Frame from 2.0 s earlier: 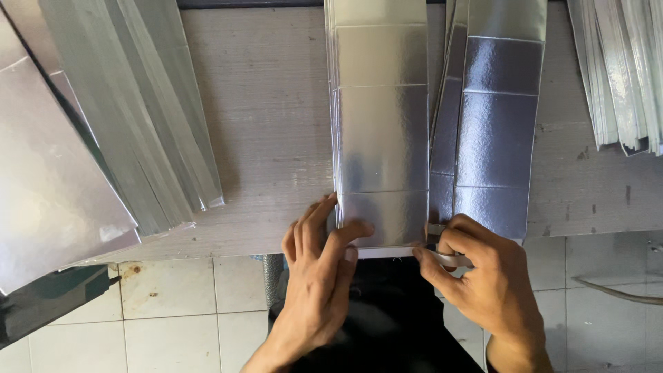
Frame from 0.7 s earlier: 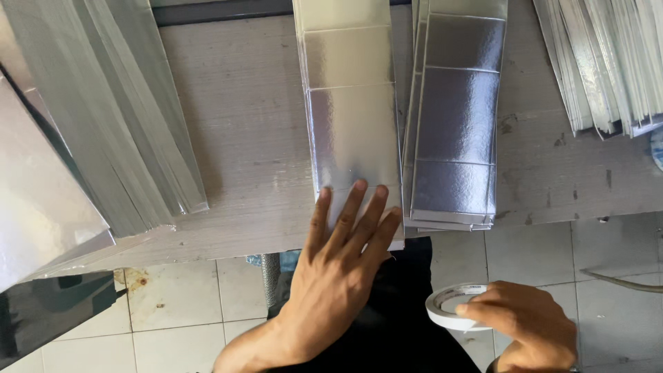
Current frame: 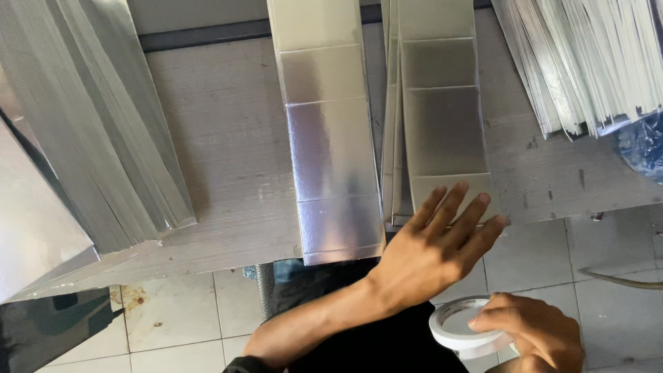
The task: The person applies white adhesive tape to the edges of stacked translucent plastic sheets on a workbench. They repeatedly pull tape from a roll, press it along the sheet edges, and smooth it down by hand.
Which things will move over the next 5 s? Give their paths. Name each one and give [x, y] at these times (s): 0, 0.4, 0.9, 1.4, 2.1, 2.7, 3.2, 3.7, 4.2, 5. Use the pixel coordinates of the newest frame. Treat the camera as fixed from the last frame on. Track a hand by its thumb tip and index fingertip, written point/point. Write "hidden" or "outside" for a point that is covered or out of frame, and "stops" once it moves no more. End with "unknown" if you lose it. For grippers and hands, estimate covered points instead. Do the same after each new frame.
white adhesive tape roll: [469, 326] [441, 308] [340, 279] [334, 277] [433, 267] [416, 259] [409, 263] [416, 267] [413, 270] [471, 302]
left hand: [480, 236]/[495, 218] [344, 257]/[368, 240] [279, 256]/[294, 247] [282, 258]/[294, 245] [295, 260]/[298, 249] [299, 259]/[305, 247] [333, 250]/[308, 242] [317, 249]/[321, 225] [374, 240]/[371, 194] [350, 267]/[365, 234]
right hand: [514, 344]/[474, 324] [424, 305]/[419, 309] [316, 261]/[316, 265] [310, 260]/[314, 264] [393, 260]/[393, 245] [364, 250]/[419, 262] [365, 246]/[413, 268] [373, 251]/[407, 266] [396, 298]/[413, 307] [537, 324]/[496, 323]

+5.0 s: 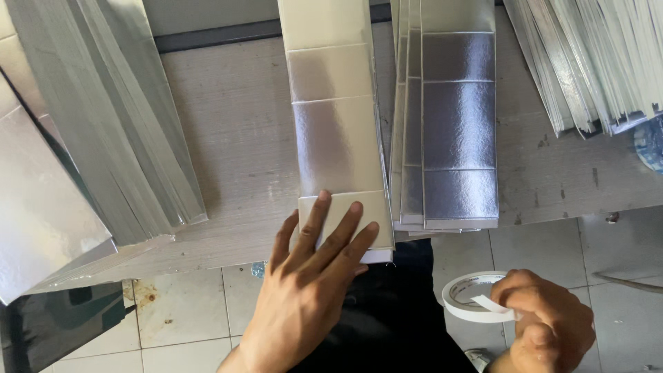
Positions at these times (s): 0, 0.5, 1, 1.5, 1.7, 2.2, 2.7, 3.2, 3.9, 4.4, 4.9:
white adhesive tape roll: [481, 296] [490, 334] [416, 317] [358, 293] [361, 291] [358, 273] [436, 263] [418, 262] [415, 258] hidden hidden
creased glossy silver sheet: [337, 119] [450, 105] stops
left hand: [359, 261]/[374, 228] [469, 240]/[491, 212] [305, 250]/[324, 235] [289, 250]/[302, 238] [287, 250]/[302, 239] [298, 254]/[306, 239] [302, 255]/[314, 241] [305, 251]/[318, 240] [357, 252]/[324, 233] [313, 239]/[327, 223] [382, 234]/[381, 189]
right hand: [549, 317]/[506, 318] [539, 352]/[513, 355] [391, 282]/[402, 306] [322, 257]/[332, 261] [325, 256]/[337, 261] [327, 255]/[338, 263] [330, 261]/[353, 234] [383, 255]/[395, 255] [379, 250]/[390, 251] [401, 245]/[401, 256] [403, 253]/[401, 263]

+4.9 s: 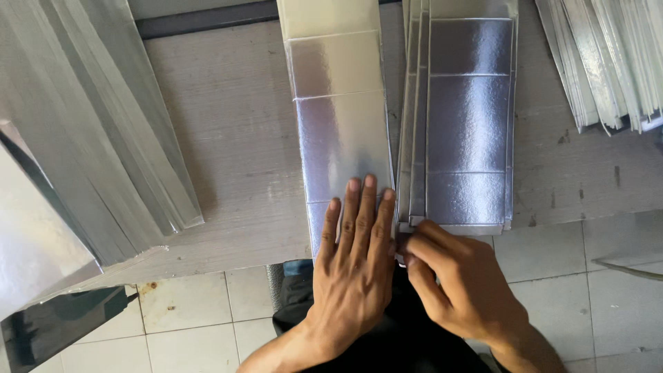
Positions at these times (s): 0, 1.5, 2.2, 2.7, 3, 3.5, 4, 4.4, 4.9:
white adhesive tape roll: hidden [479, 333] [341, 295] [335, 291] [369, 283] [426, 270] [426, 270] [428, 270] [447, 292]
creased glossy silver sheet: [343, 116] [466, 105] stops
left hand: [388, 242]/[388, 194] [485, 269]/[504, 238] [279, 265]/[297, 250] [291, 263]/[299, 250] [300, 263]/[305, 251] [305, 259]/[313, 248] [344, 258]/[321, 242] [316, 256]/[326, 228] [384, 244]/[377, 196]
right hand: [411, 263]/[408, 272] [485, 327]/[474, 335] [318, 270]/[320, 272] [313, 266]/[318, 266] [332, 266]/[340, 239] [381, 259]/[401, 264] [379, 256]/[400, 260] [384, 256]/[399, 258] [401, 259]/[413, 280]

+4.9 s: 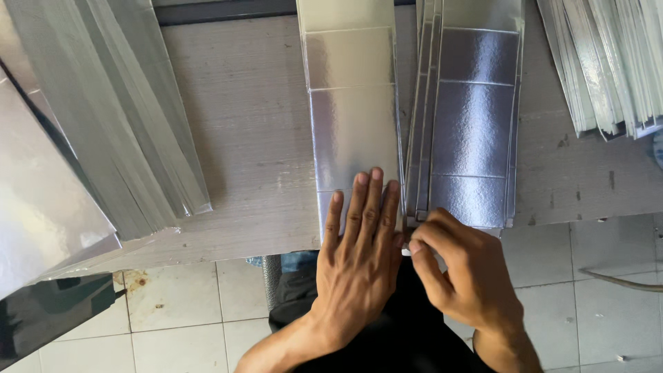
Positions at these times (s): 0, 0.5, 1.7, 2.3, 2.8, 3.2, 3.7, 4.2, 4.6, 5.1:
white adhesive tape roll: [458, 280] [481, 304] [454, 319] [459, 364] [428, 366] [386, 292] [366, 274] [387, 274] [404, 274] [424, 274]
creased glossy silver sheet: [354, 109] [353, 111] [365, 94] [469, 108] [462, 104] stops
left hand: [399, 232]/[394, 184] [380, 254]/[398, 212] [398, 264]/[406, 230] [491, 272]/[515, 249] [439, 290]/[508, 283] [295, 257]/[326, 239] [307, 257]/[325, 238] [319, 260]/[327, 242] stops
right hand: [416, 246]/[426, 267] [513, 321]/[486, 306] [437, 291]/[433, 296] [445, 371]/[448, 354] [445, 364]/[442, 369] [356, 274]/[365, 283] [336, 253]/[347, 262] [332, 252]/[345, 256] [375, 263]/[389, 239] [395, 252]/[410, 268]

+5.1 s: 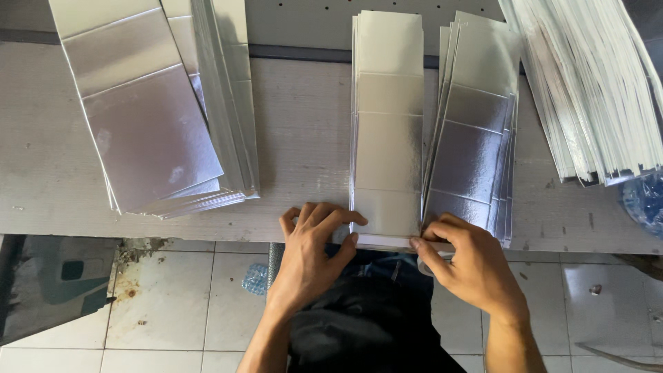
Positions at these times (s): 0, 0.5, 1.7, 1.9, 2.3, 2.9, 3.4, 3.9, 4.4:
white adhesive tape roll: [437, 263] [439, 262] [449, 295] [450, 301] [474, 312] [456, 360] [403, 281] [395, 280] [412, 272]
creased glossy silver sheet: [388, 131] [388, 131] [388, 131] [391, 127] [392, 135] [478, 143] stops
left hand: [354, 237]/[364, 225] [355, 238]/[363, 225] [416, 229]/[423, 188] [416, 229]/[423, 189] [413, 250]/[431, 215] [483, 259]/[511, 246] [347, 236]/[366, 227] [351, 238]/[366, 227] [359, 243]/[368, 228]
right hand: [414, 243]/[425, 259] [415, 239]/[429, 254] [422, 235]/[431, 253] [431, 277]/[455, 309] [510, 310]/[469, 258] [465, 364]/outside [376, 242]/[382, 253] [364, 238]/[373, 243] [376, 248]/[389, 229]

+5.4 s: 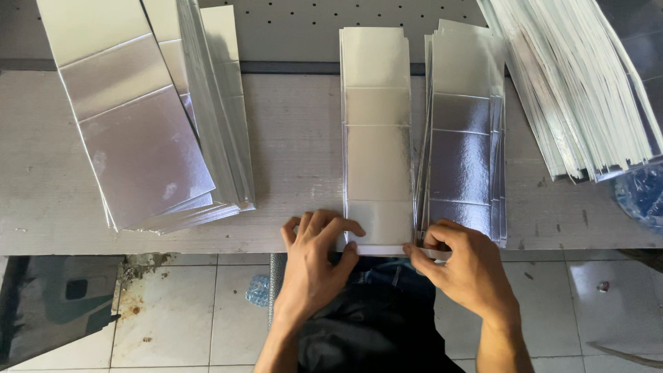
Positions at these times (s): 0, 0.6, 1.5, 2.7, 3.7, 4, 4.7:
white adhesive tape roll: [439, 259] [431, 271] [463, 323] [444, 335] [387, 285] [404, 278] [443, 262]
creased glossy silver sheet: [378, 142] [378, 142] [381, 139] [471, 143] [462, 144] stops
left hand: [358, 248]/[360, 235] [351, 241]/[358, 222] [418, 240]/[414, 196] [471, 261]/[502, 228] [345, 245]/[360, 231] [350, 247]/[363, 231] [351, 247]/[365, 233]
right hand: [408, 248]/[438, 258] [408, 247]/[429, 262] [428, 329]/[456, 328] [441, 341]/[441, 347] [362, 247]/[375, 257] [360, 247]/[369, 243] [415, 251]/[433, 258]

